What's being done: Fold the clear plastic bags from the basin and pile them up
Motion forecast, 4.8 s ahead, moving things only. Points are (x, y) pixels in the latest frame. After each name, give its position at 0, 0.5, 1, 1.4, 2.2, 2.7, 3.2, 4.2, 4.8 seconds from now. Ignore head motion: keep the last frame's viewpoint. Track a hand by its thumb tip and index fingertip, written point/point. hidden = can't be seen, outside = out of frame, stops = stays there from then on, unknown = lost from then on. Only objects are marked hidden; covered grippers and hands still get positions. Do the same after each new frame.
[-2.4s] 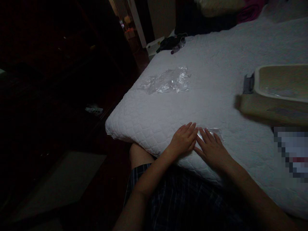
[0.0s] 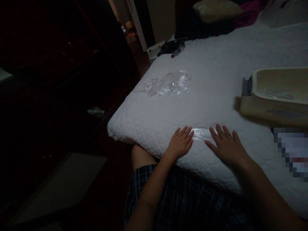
left hand: (193, 141)/(194, 133) (193, 141)/(193, 132) (192, 141)/(190, 130) (191, 141)/(188, 130) (188, 146)/(191, 140) (195, 138)/(197, 135) (194, 138)/(196, 134) (193, 137)/(195, 133) (193, 136)/(194, 133)
right hand: (206, 142)/(210, 128) (212, 138)/(217, 125) (204, 139)/(201, 130) (203, 139)/(199, 134) (206, 138)/(202, 134) (209, 138)/(203, 132) (209, 137)/(203, 131) (206, 138)/(202, 134) (205, 138)/(201, 135)

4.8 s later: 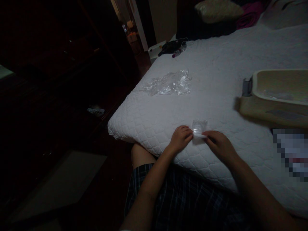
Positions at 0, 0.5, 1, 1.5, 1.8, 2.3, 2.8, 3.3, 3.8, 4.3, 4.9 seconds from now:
folded clear plastic bag: (200, 130) (202, 129) (202, 130) (203, 131) (203, 132) (202, 131) (203, 132) (204, 133) (202, 132) (201, 133) (206, 132)
left hand: (193, 136)/(194, 133) (196, 132)/(193, 134) (196, 132)/(193, 134) (197, 132)/(193, 134) (197, 132)/(193, 134) (196, 133)/(192, 135) (199, 136)/(202, 133) (199, 136)/(200, 132) (198, 135)/(200, 129) (200, 137)/(199, 128) (199, 134)/(197, 134)
right hand: (204, 138)/(201, 135) (204, 136)/(203, 136) (205, 134)/(206, 129) (206, 134)/(209, 127) (205, 134)/(207, 128) (205, 136)/(202, 132) (206, 136)/(202, 132) (209, 138)/(206, 130) (205, 139)/(201, 134) (209, 138)/(205, 134) (213, 131)/(213, 126)

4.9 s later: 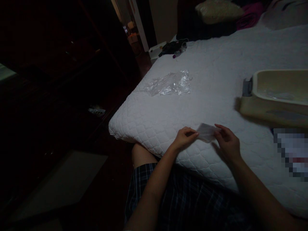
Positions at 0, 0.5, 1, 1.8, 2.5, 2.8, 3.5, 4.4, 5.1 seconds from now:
folded clear plastic bag: (206, 132) (207, 132) (209, 131) (262, 119) outside outside hidden outside outside
left hand: (199, 134)/(198, 134) (200, 135)/(199, 134) (200, 134)/(200, 134) (204, 136)/(208, 132) (204, 136)/(209, 133) (204, 136)/(209, 132) (204, 136)/(209, 133) (189, 136)/(193, 130) (178, 98)/(181, 94)

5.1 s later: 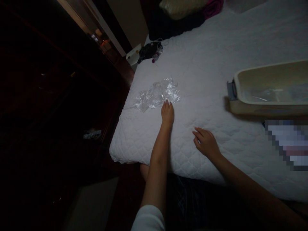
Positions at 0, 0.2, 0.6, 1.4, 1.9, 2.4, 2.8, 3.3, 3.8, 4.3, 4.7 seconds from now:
crinkled clear plastic bag: (168, 93) (168, 95) (169, 105) (179, 130) (177, 133) (171, 135) (172, 137) (175, 140) (198, 132) (205, 159) (200, 161)
left hand: (170, 109)/(171, 103) (170, 107)/(171, 105) (175, 115)/(176, 116) (180, 141)/(182, 140) (178, 146)/(180, 144) (174, 144)/(175, 142) (176, 145)/(178, 143) (182, 152)/(185, 150) (183, 146)/(180, 139) (177, 149)/(182, 140) (185, 163)/(188, 146)
right hand: (196, 137)/(193, 133) (196, 137)/(193, 133) (196, 136)/(192, 132) (197, 136)/(194, 131) (189, 136)/(189, 135) (185, 125)/(183, 120) (191, 135)/(188, 127) (186, 153)/(182, 143) (198, 135)/(198, 134) (207, 148)/(207, 143) (198, 144)/(199, 144)

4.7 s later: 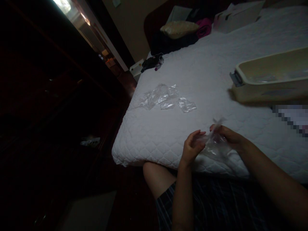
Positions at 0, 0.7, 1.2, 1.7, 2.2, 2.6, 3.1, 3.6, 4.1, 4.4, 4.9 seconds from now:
crinkled clear plastic bag: (218, 145) (197, 141) (200, 144) (202, 145) (208, 136) (206, 124) (205, 127) (207, 126) (209, 124) stops
left hand: (204, 143)/(202, 131) (173, 132)/(175, 133) (181, 134)/(183, 136) (186, 136)/(187, 137) (189, 136)/(193, 138) (197, 139)/(192, 135) (195, 138)/(191, 134) (195, 139)/(194, 133) (205, 145)/(200, 135) stops
right hand: (212, 129)/(211, 132) (211, 130)/(208, 130) (214, 124)/(206, 123) (208, 128)/(209, 131) (219, 124)/(220, 127) (218, 109)/(219, 112) (208, 108)/(212, 110) (222, 118)/(221, 112) (233, 141)/(226, 137) (245, 140)/(233, 138) (235, 153)/(226, 149)

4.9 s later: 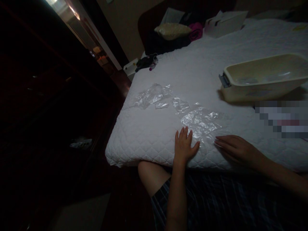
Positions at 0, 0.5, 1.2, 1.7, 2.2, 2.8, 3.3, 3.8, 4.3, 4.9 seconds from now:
crinkled clear plastic bag: (202, 123) (207, 126) (207, 127) (205, 126) (205, 125) (203, 125) (202, 127) (201, 127) (203, 127) (205, 129)
left hand: (199, 143)/(193, 131) (194, 142)/(195, 134) (189, 142)/(195, 138) (190, 142)/(195, 139) (191, 142)/(195, 138) (194, 140)/(193, 138) (195, 139)/(191, 133) (194, 139)/(193, 137) (194, 138)/(193, 136) (197, 146)/(199, 142)
right hand: (224, 148)/(216, 145) (232, 142)/(228, 144) (207, 151)/(200, 150) (207, 149)/(201, 147) (204, 145)/(201, 146) (203, 137)/(202, 137) (202, 136)/(202, 134) (205, 135)/(203, 134) (206, 137)/(204, 139) (211, 145)/(203, 142)

